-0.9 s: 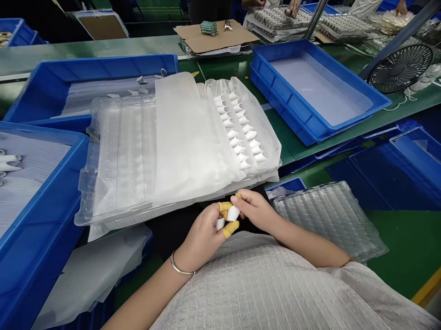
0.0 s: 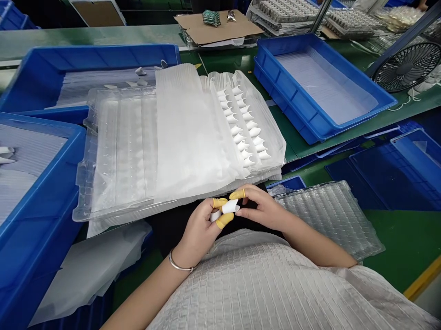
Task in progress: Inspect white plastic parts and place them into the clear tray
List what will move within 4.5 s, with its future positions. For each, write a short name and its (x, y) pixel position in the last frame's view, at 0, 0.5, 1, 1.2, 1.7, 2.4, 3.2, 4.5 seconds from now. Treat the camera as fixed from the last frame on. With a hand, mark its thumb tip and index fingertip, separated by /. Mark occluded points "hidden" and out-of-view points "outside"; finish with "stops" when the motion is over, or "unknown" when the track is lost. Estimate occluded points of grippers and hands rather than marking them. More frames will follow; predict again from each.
left hand: (230, 212)/(227, 207) (233, 214)/(229, 212) (232, 212)/(228, 207) (230, 211)/(226, 207) (229, 211)/(224, 208) (235, 215)/(233, 201) (236, 218)/(231, 210) (230, 212)/(229, 206)
right hand: (236, 215)/(230, 199) (235, 194)/(237, 210) (240, 191)/(238, 204) (236, 202)/(234, 206) (240, 203)/(234, 196) (239, 199)/(244, 208) (240, 190)/(242, 203) (238, 202)/(236, 206)

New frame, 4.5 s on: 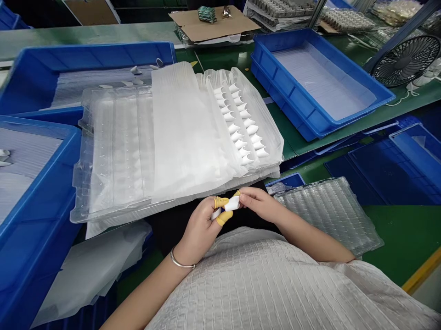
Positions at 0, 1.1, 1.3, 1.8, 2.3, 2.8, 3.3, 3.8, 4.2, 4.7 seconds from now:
left hand: (228, 211)/(228, 205) (229, 210)/(224, 212) (228, 210)/(223, 215) (229, 211)/(227, 203) (229, 211)/(226, 212) (233, 215)/(229, 200) (232, 215)/(230, 204) (232, 214)/(229, 203) (231, 217)/(230, 203) (230, 216)/(229, 208)
right hand: (236, 200)/(234, 205) (230, 202)/(240, 199) (229, 199)/(239, 201) (233, 204)/(236, 207) (233, 205)/(237, 208) (237, 202)/(237, 209) (232, 195)/(240, 208) (232, 203)/(237, 198) (239, 186)/(242, 198) (232, 199)/(239, 207)

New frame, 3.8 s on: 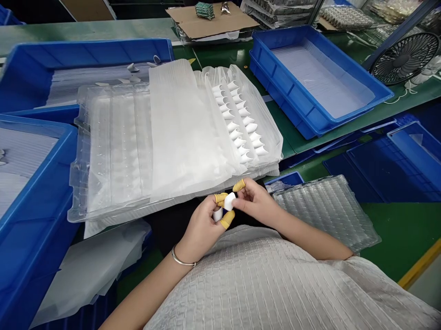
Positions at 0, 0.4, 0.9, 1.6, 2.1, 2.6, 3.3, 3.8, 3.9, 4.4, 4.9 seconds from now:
white plastic part: (229, 201) (230, 205) (230, 207) (232, 208) (232, 206) (229, 202) (230, 211) (237, 152) (228, 157) (223, 168) (224, 166)
white plastic part: (218, 214) (218, 218) (218, 218) (218, 219) (218, 218) (211, 215) (211, 218) (209, 216) (209, 217) (212, 213) (216, 210)
left hand: (231, 212)/(228, 201) (231, 215)/(230, 202) (229, 214)/(228, 206) (229, 217)/(229, 207) (231, 214)/(230, 210) (222, 207)/(225, 205) (222, 211)/(217, 217) (224, 209)/(224, 208) (223, 209)/(223, 208) (219, 205)/(224, 203) (217, 212)/(218, 190)
right hand: (231, 201)/(237, 196) (238, 185)/(241, 197) (231, 197)/(238, 205) (234, 193)/(241, 201) (231, 196)/(237, 205) (231, 193)/(234, 200) (235, 207)/(239, 213) (246, 153)/(248, 161) (236, 156)/(240, 164) (231, 166)/(238, 169) (222, 216)/(224, 215)

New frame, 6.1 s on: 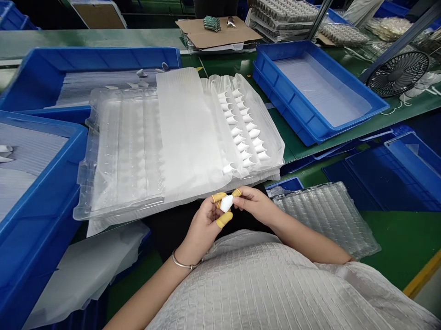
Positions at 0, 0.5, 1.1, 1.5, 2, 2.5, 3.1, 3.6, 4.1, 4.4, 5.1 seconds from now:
white plastic part: (227, 203) (229, 210) (231, 207) (230, 206) (229, 204) (232, 207) (229, 204) (234, 208) (231, 207) (231, 210) (236, 204)
left hand: (231, 212)/(227, 197) (231, 218)/(227, 214) (234, 214)/(232, 205) (233, 213)/(231, 208) (232, 210)/(231, 208) (233, 213)/(233, 205) (230, 212)/(227, 205) (230, 215)/(226, 219) (230, 213)/(226, 212) (222, 206)/(223, 216) (233, 214)/(226, 218)
right hand: (232, 200)/(234, 204) (226, 203)/(236, 210) (231, 201)/(236, 207) (236, 192)/(240, 203) (228, 209)/(238, 211) (239, 193)/(242, 203) (235, 210)/(231, 199) (235, 192)/(237, 206) (233, 206)/(231, 205) (233, 210)/(228, 207) (226, 209)/(236, 208)

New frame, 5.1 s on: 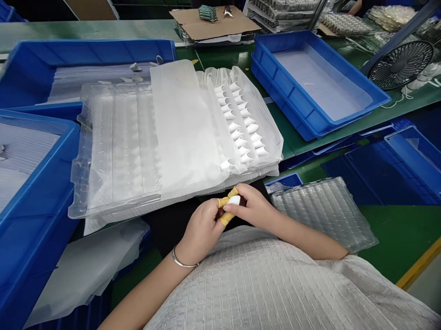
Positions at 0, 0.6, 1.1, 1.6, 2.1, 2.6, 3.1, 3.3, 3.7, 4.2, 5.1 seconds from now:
white plastic part: (234, 201) (235, 201) (230, 204) (227, 205) (227, 207) (226, 205) (226, 209) stops
left hand: (231, 210)/(225, 214) (231, 211)/(225, 214) (228, 211)/(227, 205) (230, 210)/(228, 207) (230, 212)/(227, 210) (227, 210)/(223, 209) (230, 211)/(224, 214) (231, 212)/(223, 216) (228, 212)/(224, 217) (234, 216)/(229, 212) (231, 213)/(227, 208)
right hand: (224, 206)/(234, 205) (226, 203)/(238, 203) (234, 199)/(236, 204) (234, 202)/(237, 205) (234, 205)/(236, 206) (231, 209)/(233, 208) (230, 210)/(235, 211) (231, 210)/(239, 214) (234, 211)/(239, 214) (233, 210)/(235, 212) (230, 216)/(227, 206)

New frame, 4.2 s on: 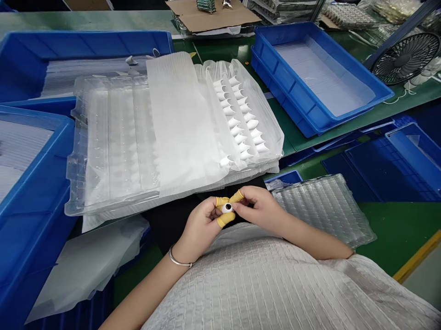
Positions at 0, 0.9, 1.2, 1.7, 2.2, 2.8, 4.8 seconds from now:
left hand: (234, 213)/(229, 209) (231, 210)/(227, 205) (231, 210)/(232, 200) (233, 210)/(235, 199) (235, 210)/(239, 199) (232, 211)/(232, 199) outside
right hand: (232, 207)/(234, 209) (230, 213)/(227, 203) (229, 210)/(234, 206) (229, 210)/(241, 208) stops

